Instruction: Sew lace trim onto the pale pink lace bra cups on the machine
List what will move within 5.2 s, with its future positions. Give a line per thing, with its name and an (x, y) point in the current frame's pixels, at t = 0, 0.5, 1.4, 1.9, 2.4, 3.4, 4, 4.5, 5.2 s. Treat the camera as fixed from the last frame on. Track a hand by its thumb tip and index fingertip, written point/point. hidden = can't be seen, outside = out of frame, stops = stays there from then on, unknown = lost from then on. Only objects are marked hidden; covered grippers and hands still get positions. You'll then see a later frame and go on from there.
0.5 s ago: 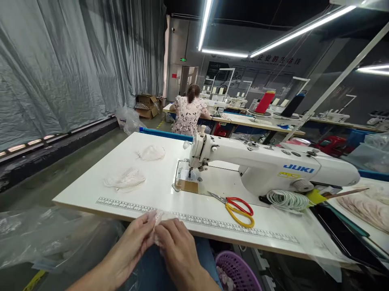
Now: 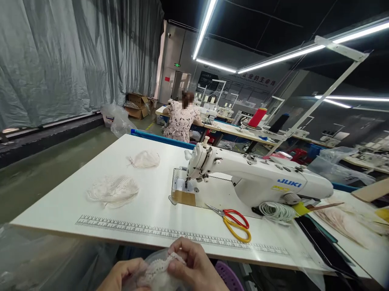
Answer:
sheer mesh piece with lace trim: (159, 271) (153, 286) outside outside outside outside outside outside outside
right hand: (168, 265)/(169, 259) (157, 284)/(161, 290) outside outside outside outside outside outside outside

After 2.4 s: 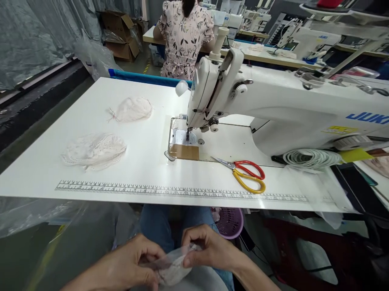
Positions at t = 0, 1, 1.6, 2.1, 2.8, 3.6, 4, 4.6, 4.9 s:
red and yellow scissors: (243, 173) (243, 173) (243, 173) (243, 173) (243, 173) (251, 209) (219, 276) (216, 273) (214, 273)
sheer mesh piece with lace trim: (171, 267) (173, 268) (175, 266) (178, 264) (183, 274) (194, 267) (193, 268) stops
left hand: (158, 286)/(169, 278) (173, 283)/(169, 279) (170, 273)/(158, 279) (185, 274)/(183, 269) (185, 273)/(172, 275) (189, 271)/(182, 271) unknown
right hand: (181, 269)/(182, 260) (173, 287)/(178, 268) (178, 285)/(179, 267) (177, 281)/(180, 266) (189, 281)/(190, 277) (253, 217)/(250, 199) outside/(221, 265) outside/(219, 270) outside/(220, 273)

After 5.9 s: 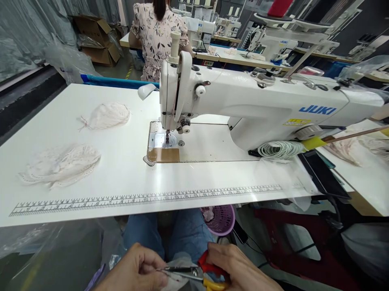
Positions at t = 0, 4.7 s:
red and yellow scissors: (201, 274) (236, 152)
left hand: (171, 278)/(165, 286) (86, 172)/(101, 169)

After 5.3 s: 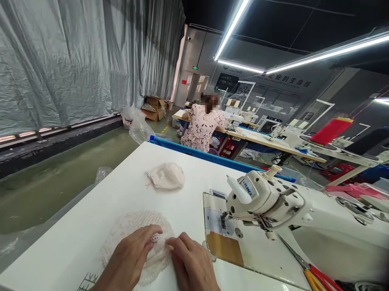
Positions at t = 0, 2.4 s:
pale pink lace bra cup: (139, 244) (240, 281)
left hand: (153, 239)/(162, 238) (193, 250)/(202, 242)
right hand: (175, 250)/(168, 248) outside

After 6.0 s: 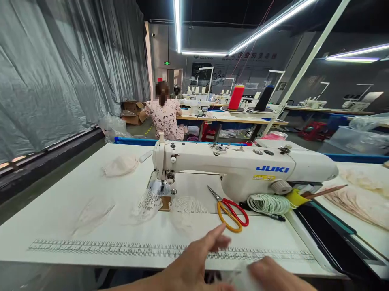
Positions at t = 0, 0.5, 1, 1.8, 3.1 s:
sheer mesh piece with lace trim: hidden (190, 270) (162, 290) (139, 238) (160, 226)
left hand: outside/(224, 227) (176, 245)/(174, 265) (162, 272)/(170, 276) (130, 220)/(136, 226) (165, 232)/(166, 205)

